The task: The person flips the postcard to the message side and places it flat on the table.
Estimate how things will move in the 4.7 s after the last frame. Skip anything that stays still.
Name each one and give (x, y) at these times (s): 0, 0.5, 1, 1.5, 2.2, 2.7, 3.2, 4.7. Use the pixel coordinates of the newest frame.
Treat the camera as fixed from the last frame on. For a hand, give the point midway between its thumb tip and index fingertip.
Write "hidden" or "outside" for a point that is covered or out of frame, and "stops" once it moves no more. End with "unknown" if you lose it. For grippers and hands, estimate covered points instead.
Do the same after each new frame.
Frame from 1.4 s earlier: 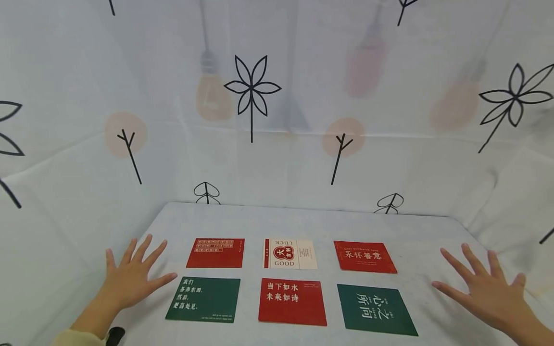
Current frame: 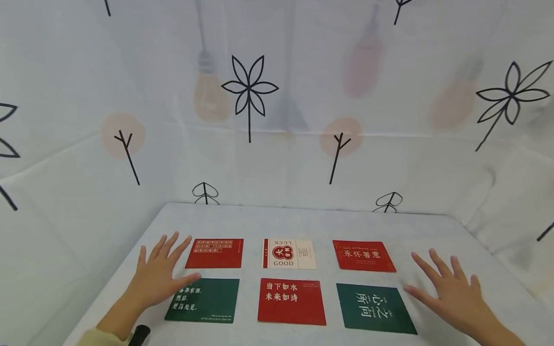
left hand: (202, 258) (210, 262) (216, 266) (226, 270) (237, 274) (242, 276) (247, 278) (268, 294)
right hand: (419, 272) (406, 273) (394, 277) (381, 278) (366, 278) (357, 280) (347, 283) (322, 293)

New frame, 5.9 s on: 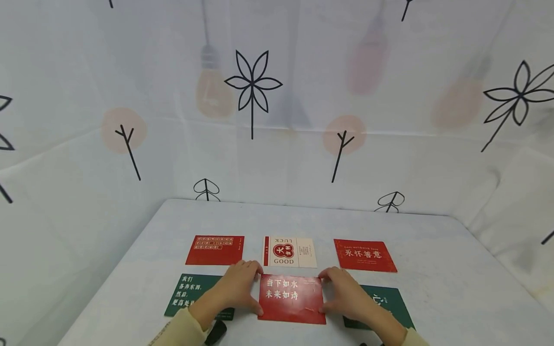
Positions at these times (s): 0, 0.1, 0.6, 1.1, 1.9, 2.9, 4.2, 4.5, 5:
red postcard reading 当下如水 未来如诗: (291, 299) (291, 298) (292, 296) (292, 291) (292, 284) (292, 283) (291, 287) (291, 291) (290, 297)
left hand: (272, 295) (272, 293) (271, 283) (270, 286) (269, 282) (269, 279) (269, 283) (268, 289) (267, 294)
right hand: (324, 297) (325, 294) (327, 286) (330, 288) (330, 286) (331, 283) (329, 283) (328, 288) (328, 294)

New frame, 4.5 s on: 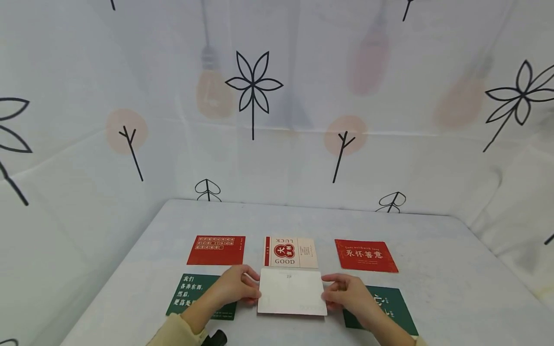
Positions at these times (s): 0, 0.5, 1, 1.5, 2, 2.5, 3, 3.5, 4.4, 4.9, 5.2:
left hand: (269, 289) (268, 294) (268, 295) (268, 294) (268, 291) (269, 281) (269, 272) (272, 266) (272, 255) stops
right hand: (329, 288) (329, 294) (328, 297) (328, 297) (328, 293) (328, 283) (327, 273) (328, 267) (324, 255) (322, 249) (325, 247)

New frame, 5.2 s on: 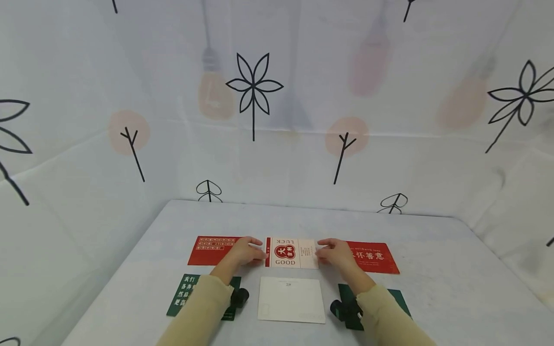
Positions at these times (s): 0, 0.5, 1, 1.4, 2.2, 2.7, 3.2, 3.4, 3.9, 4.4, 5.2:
cream GOOD LUCK postcard: (291, 253) (291, 253) (291, 252) (291, 251) (290, 246) (292, 242) (292, 239) (291, 239) (291, 242) (290, 243) (290, 246)
left hand: (272, 251) (273, 252) (273, 251) (272, 250) (270, 244) (269, 240) (269, 239) (271, 240) stops

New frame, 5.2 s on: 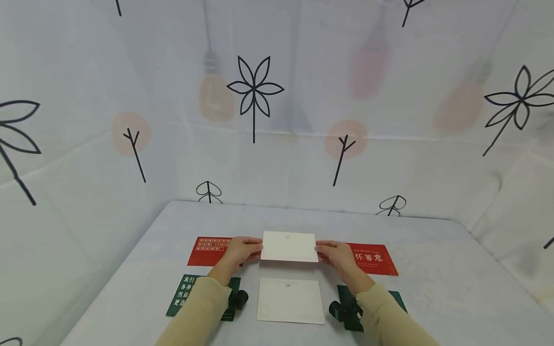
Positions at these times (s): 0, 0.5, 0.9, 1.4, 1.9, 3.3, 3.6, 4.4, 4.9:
left hand: (270, 245) (269, 246) (269, 251) (269, 253) (269, 254) (287, 250) (297, 250) (321, 252) (333, 254)
right hand: (324, 246) (323, 248) (321, 252) (321, 255) (321, 255) (339, 249) (348, 250) (365, 251) (372, 250)

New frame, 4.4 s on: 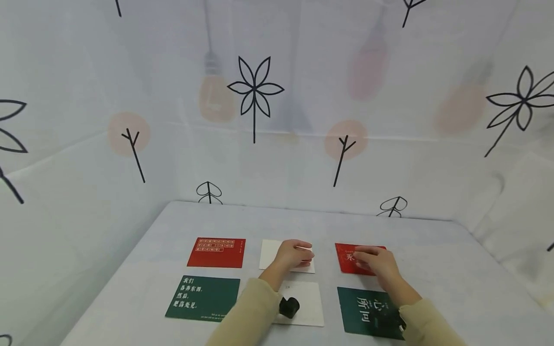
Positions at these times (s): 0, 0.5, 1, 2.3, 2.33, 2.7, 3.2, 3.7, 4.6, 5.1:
red postcard reading 永怀善意: (354, 260) (354, 260) (354, 260) (354, 260) (354, 260) (354, 260) (365, 258) (365, 255) (365, 252) (364, 249)
left hand: (321, 253) (333, 255) (341, 254) (346, 252) (346, 252) (346, 252) (348, 252) (348, 250) stops
right hand: (366, 252) (372, 252) (381, 252) (405, 251) (405, 251) (405, 255) (404, 255) (404, 252) stops

